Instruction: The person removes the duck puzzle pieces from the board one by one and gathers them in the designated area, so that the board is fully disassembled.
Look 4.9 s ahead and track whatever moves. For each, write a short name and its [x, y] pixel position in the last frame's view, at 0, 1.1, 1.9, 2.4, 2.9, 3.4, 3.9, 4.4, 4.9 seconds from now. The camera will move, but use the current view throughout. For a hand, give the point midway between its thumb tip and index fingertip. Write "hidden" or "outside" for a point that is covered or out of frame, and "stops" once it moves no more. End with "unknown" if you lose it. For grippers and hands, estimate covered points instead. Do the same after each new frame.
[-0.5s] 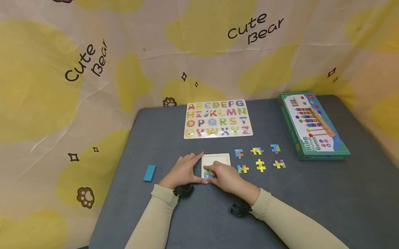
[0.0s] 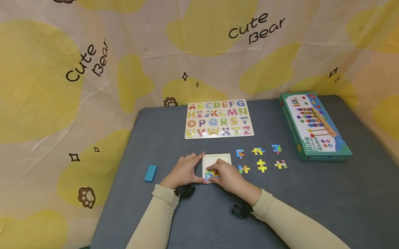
blue and green corner jigsaw piece: [209, 176] [210, 175] [211, 177] [234, 161] [248, 186] [245, 186] [244, 185] hidden hidden
right hand: [205, 175] [207, 177] [209, 177] [232, 161] [247, 185] [244, 189] [243, 188] [224, 179] [209, 176]

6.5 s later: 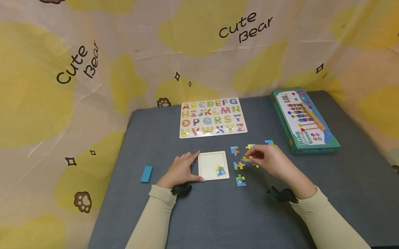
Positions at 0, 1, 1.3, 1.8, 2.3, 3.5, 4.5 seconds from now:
yellow and blue edge jigsaw piece: [248, 160] [258, 177] stops
blue and yellow corner jigsaw piece: [220, 171] [220, 171] [220, 171] [220, 171] [220, 171] [276, 172] [277, 176]
right hand: [245, 162] [258, 181] [257, 180] [230, 170] [215, 175] [272, 169] [275, 176]

